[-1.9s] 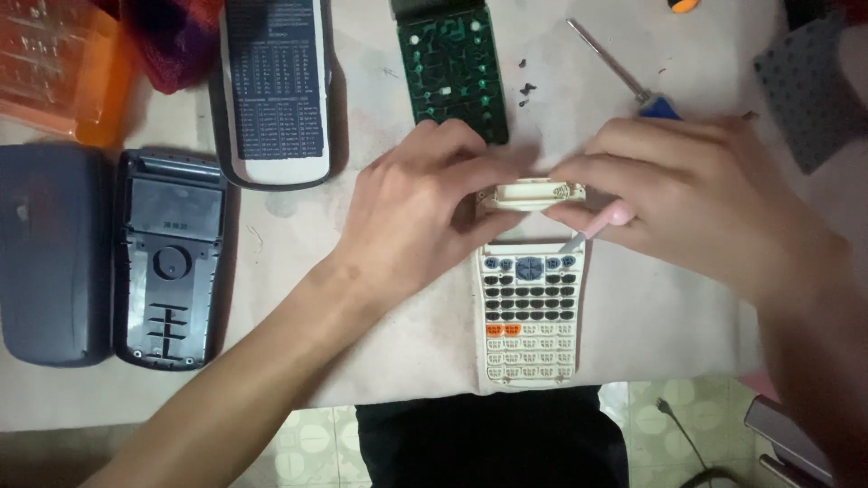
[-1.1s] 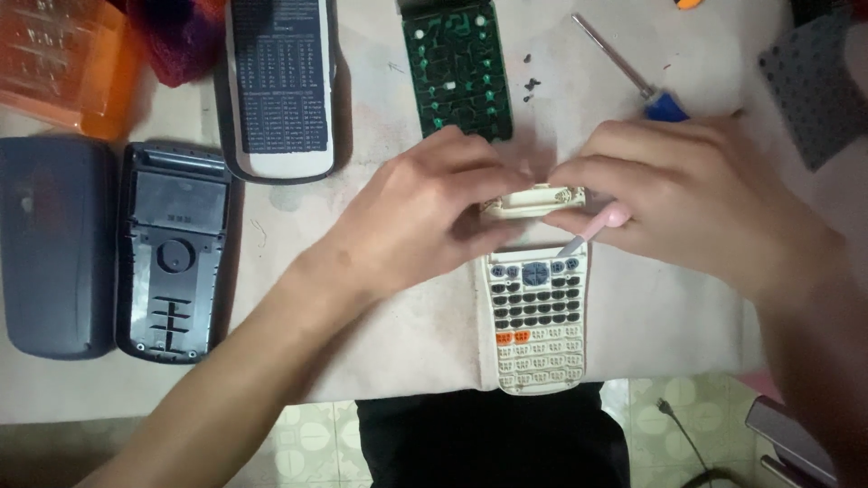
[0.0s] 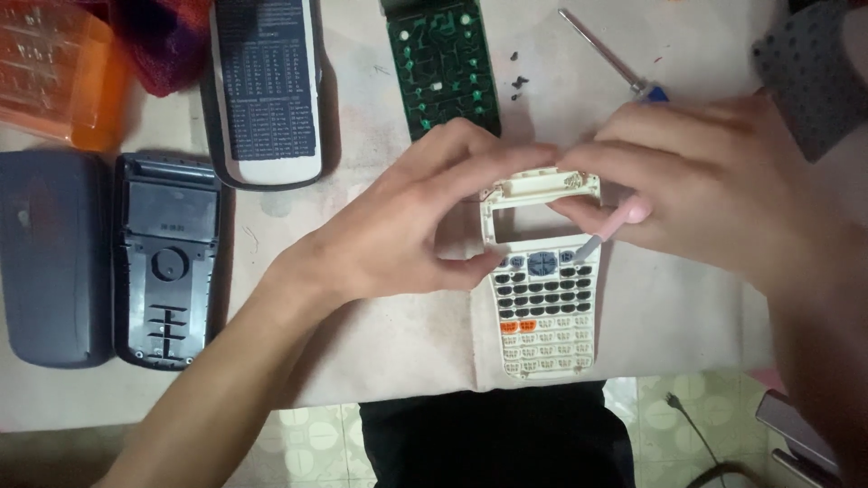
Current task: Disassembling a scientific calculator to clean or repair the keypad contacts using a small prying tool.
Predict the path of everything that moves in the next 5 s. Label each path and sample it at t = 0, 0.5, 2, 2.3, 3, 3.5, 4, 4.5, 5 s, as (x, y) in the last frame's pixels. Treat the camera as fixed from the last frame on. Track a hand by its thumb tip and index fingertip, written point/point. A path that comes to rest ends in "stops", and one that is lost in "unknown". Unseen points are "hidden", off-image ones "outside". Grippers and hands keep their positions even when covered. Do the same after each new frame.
white calculator front casing: (544, 275) (551, 268) (542, 276) (538, 280) (540, 269) (536, 269) (528, 265) (529, 263) (533, 258)
pink craft knife: (629, 211) (644, 209) (626, 219) (618, 226) (616, 208) (620, 208) (599, 295) (583, 310) (576, 318)
left hand: (501, 253)/(549, 153) (498, 263)/(547, 152) (486, 273)/(533, 171) (492, 265)/(533, 181) (494, 258)/(541, 162) (491, 257)/(536, 163) (481, 263)/(526, 143) (489, 277)/(522, 139) (487, 265)/(523, 142)
right hand: (563, 183)/(576, 168) (572, 172)/(590, 160) (558, 193)/(577, 169) (546, 194)/(569, 172) (551, 186)/(577, 166) (550, 179)/(578, 168) (555, 229)/(537, 253) (534, 264)/(504, 256) (534, 293)/(511, 263)

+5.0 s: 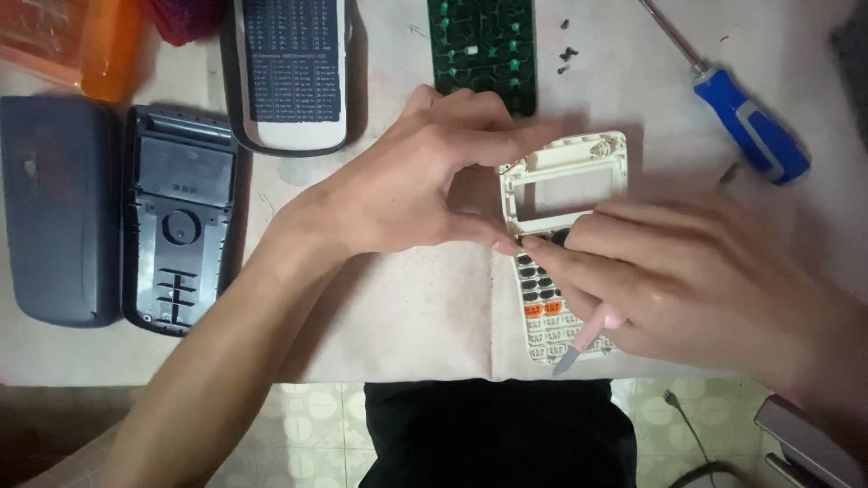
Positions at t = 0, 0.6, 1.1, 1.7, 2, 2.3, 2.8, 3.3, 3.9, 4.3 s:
pink craft knife: (608, 314) (628, 291) (619, 300) (621, 286) (693, 173) (668, 163) (682, 160) (708, 208) (684, 238) (672, 237)
left hand: (514, 252)/(568, 120) (520, 258)/(566, 122) (519, 259)/(564, 127) (519, 260)/(559, 131) (526, 257)/(562, 129) (521, 170)/(567, 118) (537, 169)/(569, 116) (556, 228)/(583, 122) (545, 302)/(585, 136) (533, 315)/(586, 131)
right hand: (562, 285)/(542, 252) (621, 248)/(558, 254) (609, 256)/(537, 251) (604, 261)/(557, 263) (622, 159)/(614, 97) (602, 156)/(602, 121) (619, 157)/(627, 135) (666, 182)/(646, 202) (663, 202)/(629, 239) (654, 201)/(619, 234)

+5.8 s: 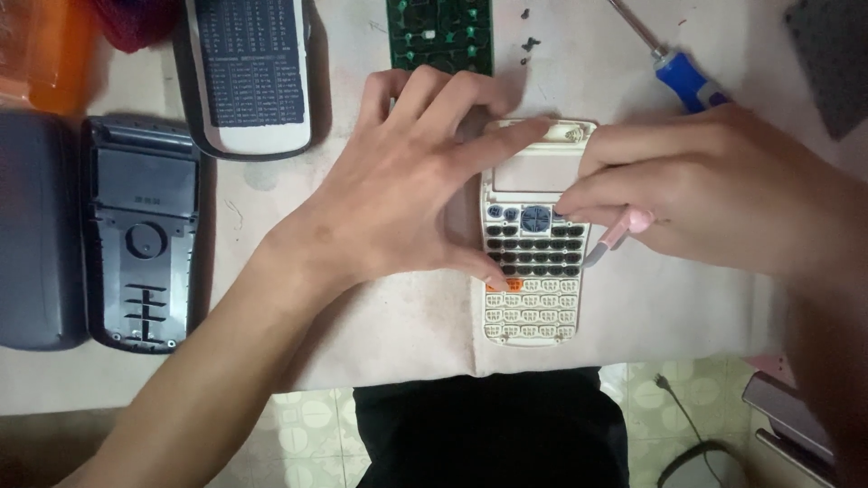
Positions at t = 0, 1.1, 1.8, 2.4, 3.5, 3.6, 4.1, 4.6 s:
pink craft knife: (633, 220) (621, 218) (610, 221) (621, 205) (616, 215) (613, 216) (724, 202) (700, 85)
left hand: (506, 306)/(545, 119) (504, 301)/(543, 119) (503, 300)/(546, 119) (505, 298)/(541, 116) (502, 296)/(538, 114) (502, 296)/(536, 116) (573, 261)/(583, 175) (497, 133)/(500, 80)
right hand: (610, 192)/(578, 218) (624, 195)/(587, 211) (592, 201)/(586, 219) (627, 190)/(600, 195) (612, 193)/(583, 213) (611, 196)/(585, 213) (578, 247)/(584, 244) (625, 42)/(607, 91)

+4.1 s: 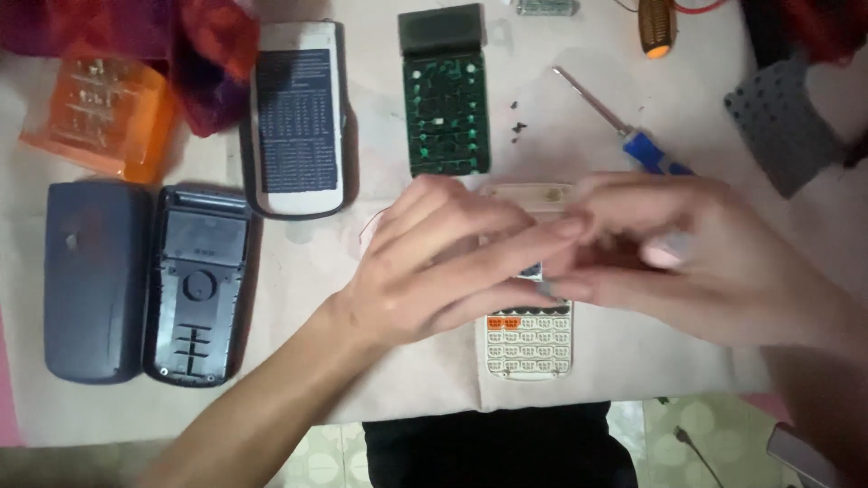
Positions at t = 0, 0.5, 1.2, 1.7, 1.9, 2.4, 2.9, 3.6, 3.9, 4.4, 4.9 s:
pink craft knife: (665, 251) (639, 164) (655, 149) (622, 114) (615, 113) (630, 115) (616, 128) stops
small blue calculator key: hidden (470, 188) (463, 164) (467, 142) (467, 142) (467, 157) (468, 173) (480, 155) (478, 153) (477, 159) (480, 161)
left hand: (554, 299)/(552, 232) (487, 201)/(488, 164) (453, 151)/(477, 120) (454, 163)/(479, 111) (451, 161)/(477, 115) (467, 184)/(474, 150) (457, 169)/(475, 172) (460, 168)/(487, 152) (465, 169)/(480, 148) (464, 161)/(483, 152) (465, 167)/(482, 156)
right hand: (557, 287)/(561, 285) (582, 133)/(570, 168) (688, 43)/(601, 137) (625, 91)/(607, 117) (618, 87)/(600, 120) (639, 79)/(631, 130) (626, 103)/(607, 140) (626, 100)/(601, 112) (618, 104)/(595, 116) (616, 106)/(594, 117) (622, 102)/(598, 118)

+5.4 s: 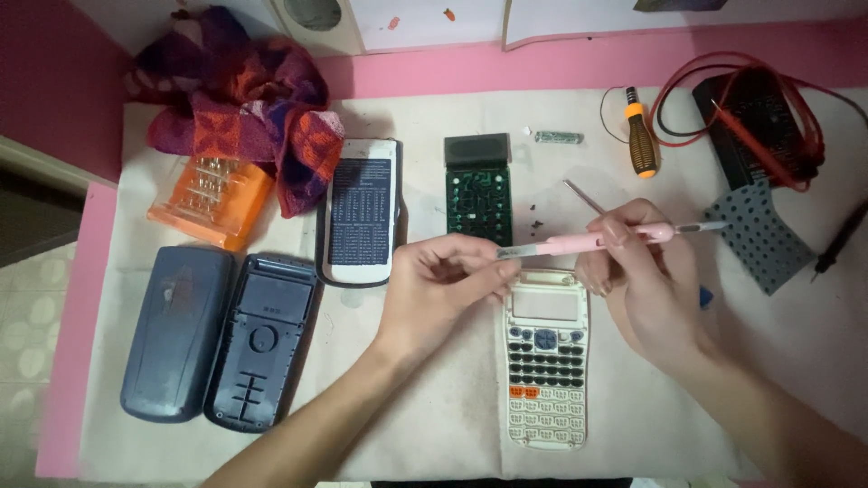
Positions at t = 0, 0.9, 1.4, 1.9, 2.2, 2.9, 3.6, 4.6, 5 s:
pink craft knife: (609, 239) (603, 250) (614, 236) (632, 312) (625, 337) (633, 333) (621, 330) (609, 331) (611, 333)
small blue calculator key: hidden hidden (506, 269) (518, 279) (524, 285) (543, 300) (542, 302) (559, 336) (563, 334)
left hand: (513, 273)/(508, 259) (508, 284)/(506, 274) (514, 281)/(508, 267) (527, 294)/(532, 286) (527, 293)/(539, 307) (522, 311)/(543, 287) (534, 309)/(538, 306) (523, 284)/(531, 297) (541, 345)/(549, 318)
right hand: (608, 223)/(592, 232) (599, 229)/(587, 245) (619, 214)/(616, 244) (583, 279)/(582, 273) (541, 304)/(546, 278) (573, 307)/(558, 290) (544, 304)/(554, 287) (583, 322)/(571, 342) (608, 316)/(591, 344)

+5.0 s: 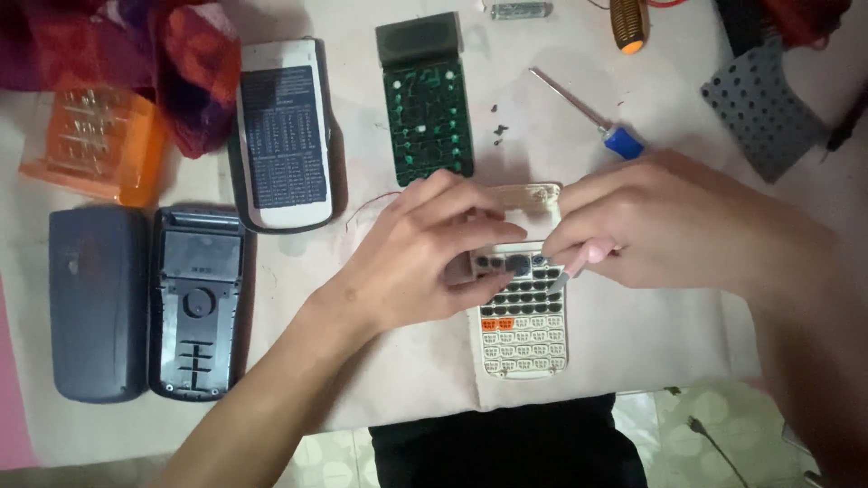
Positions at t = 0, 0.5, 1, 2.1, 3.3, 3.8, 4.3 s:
pink craft knife: (594, 251) (578, 248) (603, 267) (632, 325) (596, 264) (588, 274) (651, 257)
left hand: (514, 274)/(519, 243) (510, 283)/(509, 249) (508, 282)/(505, 248) (511, 287)/(490, 260) (515, 303)/(520, 222) (521, 286)/(518, 201) (520, 317)/(516, 222)
right hand: (590, 232)/(572, 266) (569, 239)/(560, 265) (588, 257)/(560, 279) (600, 309)/(580, 266) (580, 250)/(574, 258) (580, 261)/(576, 267) (536, 265)/(545, 253)

